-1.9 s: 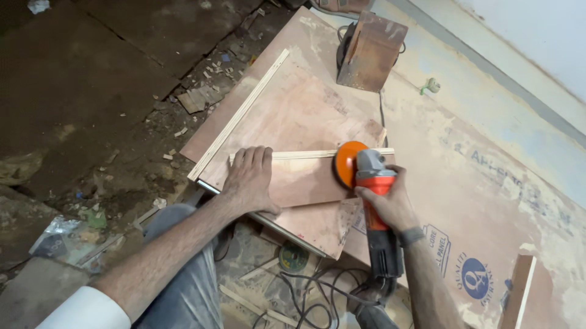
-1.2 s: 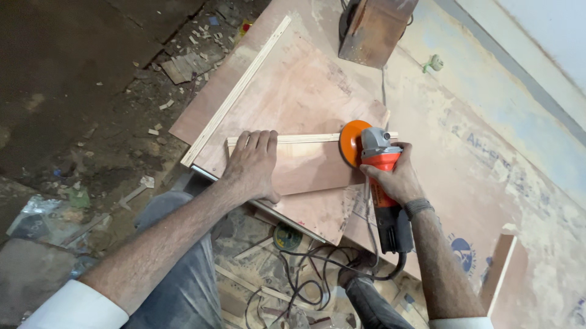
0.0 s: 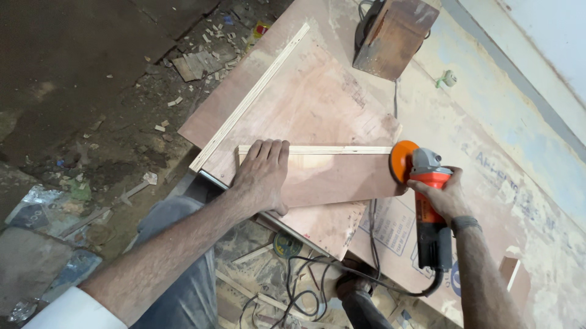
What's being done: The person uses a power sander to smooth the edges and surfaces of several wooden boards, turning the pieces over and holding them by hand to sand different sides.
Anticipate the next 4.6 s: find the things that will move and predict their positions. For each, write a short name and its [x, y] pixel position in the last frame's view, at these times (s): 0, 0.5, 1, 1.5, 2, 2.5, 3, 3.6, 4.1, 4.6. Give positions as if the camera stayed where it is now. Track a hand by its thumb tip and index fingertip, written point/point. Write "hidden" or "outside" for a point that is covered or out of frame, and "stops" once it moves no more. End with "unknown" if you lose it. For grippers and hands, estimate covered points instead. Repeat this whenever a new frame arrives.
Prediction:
orange angle grinder with sanding disc: [429, 186] [426, 184] [384, 182] [413, 181] [438, 180] [429, 180] [437, 179] [418, 193] [421, 188] [438, 188]
plywood board with rounded corners and one red edge: [322, 175] [322, 176] [320, 173] [321, 172] [322, 175] [322, 177] [325, 181] [324, 192] stops
left hand: [281, 210]/[280, 142] [282, 212]/[279, 142] [281, 210]/[279, 140] [281, 209]/[279, 140] [281, 210]/[279, 142] [279, 213]/[280, 143] [289, 189]/[286, 138] [279, 225]/[282, 154] stops
right hand: [411, 185]/[446, 173] [409, 185]/[440, 168] [367, 185]/[397, 162] [396, 184]/[429, 165] [422, 176]/[456, 169] [413, 178]/[447, 171] [415, 181]/[446, 172] [401, 193]/[433, 179] [405, 188]/[436, 175] [421, 188]/[457, 178]

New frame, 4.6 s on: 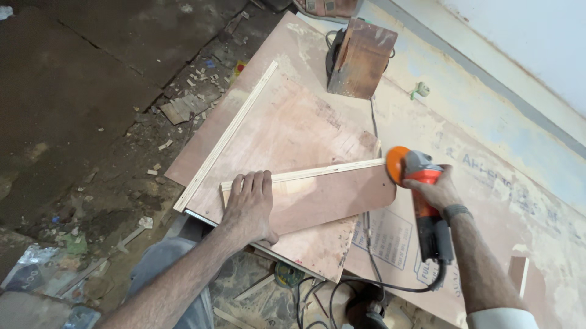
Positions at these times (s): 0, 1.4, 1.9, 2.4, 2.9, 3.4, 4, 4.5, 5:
orange angle grinder with sanding disc: [423, 182] [419, 170] [415, 172] [409, 173] [402, 179] [399, 184] [400, 171] [393, 173] [391, 174]
plywood board with rounded corners and one red edge: [309, 199] [307, 189] [306, 187] [306, 187] [306, 191] [307, 191] [307, 184] stops
left hand: [271, 239]/[263, 171] [272, 233]/[263, 165] [272, 231]/[263, 165] [273, 230]/[263, 161] stops
right hand: [406, 185]/[439, 170] [402, 175]/[434, 160] [399, 175]/[432, 156] [393, 174]/[423, 154] [388, 178]/[416, 154] [382, 183]/[412, 159] [385, 182]/[413, 157] [379, 181]/[408, 157] [376, 183]/[404, 158]

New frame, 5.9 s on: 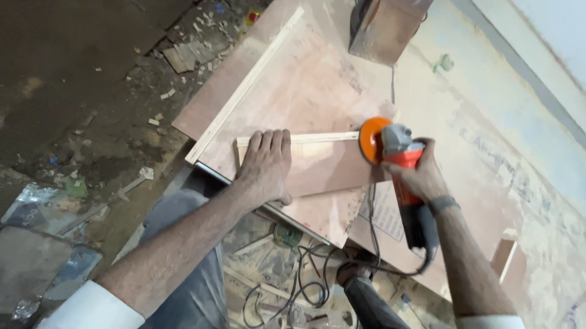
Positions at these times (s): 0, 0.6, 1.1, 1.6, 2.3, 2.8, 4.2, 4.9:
orange angle grinder with sanding disc: [402, 163] [392, 171] [400, 170] [373, 172] [358, 169] [390, 175] [386, 183] [423, 173]
left hand: [282, 204]/[280, 136] [283, 202]/[279, 135] [283, 203]/[280, 137] [284, 203]/[278, 133] [284, 204]/[275, 137] [280, 205]/[271, 136] [273, 206]/[267, 135] [274, 211]/[266, 139]
right hand: [385, 172]/[415, 147] [376, 173]/[407, 145] [380, 170]/[414, 152] [356, 174]/[388, 147] [345, 177]/[378, 147] [373, 177]/[407, 156] [370, 185]/[403, 162] [406, 172]/[440, 162]

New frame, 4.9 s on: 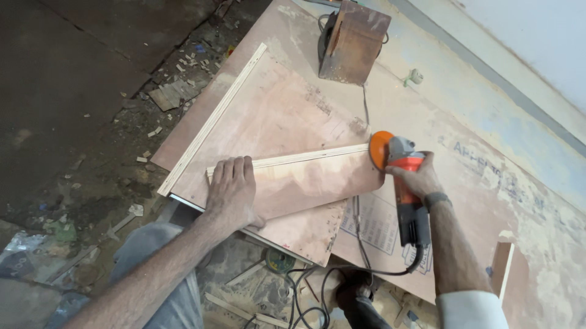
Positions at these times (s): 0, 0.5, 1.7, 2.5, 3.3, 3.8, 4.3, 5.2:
orange angle grinder with sanding disc: [405, 169] [397, 174] [389, 176] [415, 191] [444, 286] hidden hidden [369, 250]
plywood board with rounded corners and one red edge: [296, 183] [296, 181] [297, 180] [282, 177] [285, 161] [328, 189] [321, 165] [324, 150]
left hand: [261, 226]/[244, 158] [262, 224]/[244, 158] [264, 226]/[243, 153] [242, 230]/[222, 154] [292, 198]/[301, 137] [333, 192]/[339, 175] [319, 170]/[315, 136] [277, 138]/[274, 125]
right hand: [388, 170]/[420, 156] [383, 176]/[414, 158] [374, 180]/[403, 160] [397, 192]/[429, 176] [442, 274]/[461, 279] unknown

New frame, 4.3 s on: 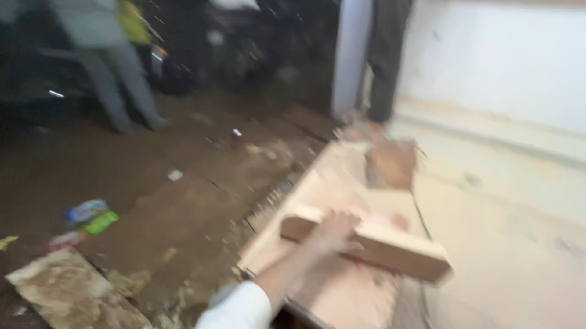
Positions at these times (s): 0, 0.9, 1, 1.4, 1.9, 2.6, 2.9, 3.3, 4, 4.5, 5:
orange angle grinder with sanding disc: hidden [416, 323] [388, 306] [351, 288] [353, 290] [364, 288] [360, 289] [357, 290] [428, 260] [380, 258] [390, 249]
plywood board with rounded corners and one red edge: [364, 245] [364, 231] [367, 231] [360, 229] [361, 228] [364, 232] [365, 230] [363, 230] [359, 232] [354, 233] [348, 229]
left hand: [362, 248]/[356, 222] [326, 224]/[325, 216] [329, 226]/[327, 216] [331, 227]/[327, 221] [332, 228]/[328, 221] [333, 227]/[327, 221] [333, 226]/[329, 222] [332, 227]/[330, 222] [325, 227]/[327, 220] [321, 225]/[324, 221] [299, 251]/[295, 213]

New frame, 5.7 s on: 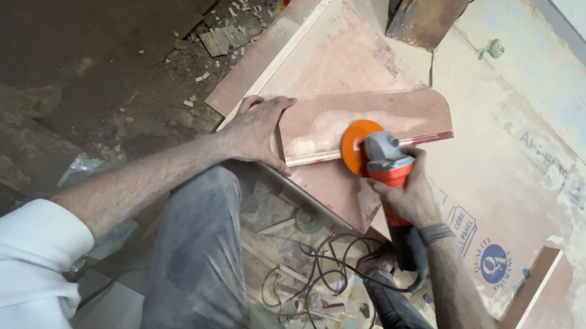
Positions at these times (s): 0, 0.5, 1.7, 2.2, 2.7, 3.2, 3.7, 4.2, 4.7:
orange angle grinder with sanding disc: [391, 177] [365, 183] [439, 171] [410, 169] [409, 173] [423, 185] [364, 187] [462, 199] [445, 219]
plywood board with rounded corners and one red edge: [364, 124] [367, 126] [362, 128] [362, 127] [362, 126] [363, 125] [361, 125] [356, 140] [365, 163]
left hand: [286, 176]/[290, 99] [286, 178]/[291, 100] [280, 176]/[285, 99] [280, 175]/[284, 100] [280, 174]/[283, 99] [280, 174]/[282, 99] [280, 173]/[282, 99] [277, 188]/[280, 111] [316, 239]/[301, 165]
right hand: [372, 184]/[408, 151] [352, 192]/[383, 156] [417, 170]/[457, 151] [392, 173]/[429, 145] [393, 179]/[428, 152] [403, 187]/[440, 163] [355, 198]/[383, 161] [442, 195]/[483, 187] [428, 216]/[468, 203]

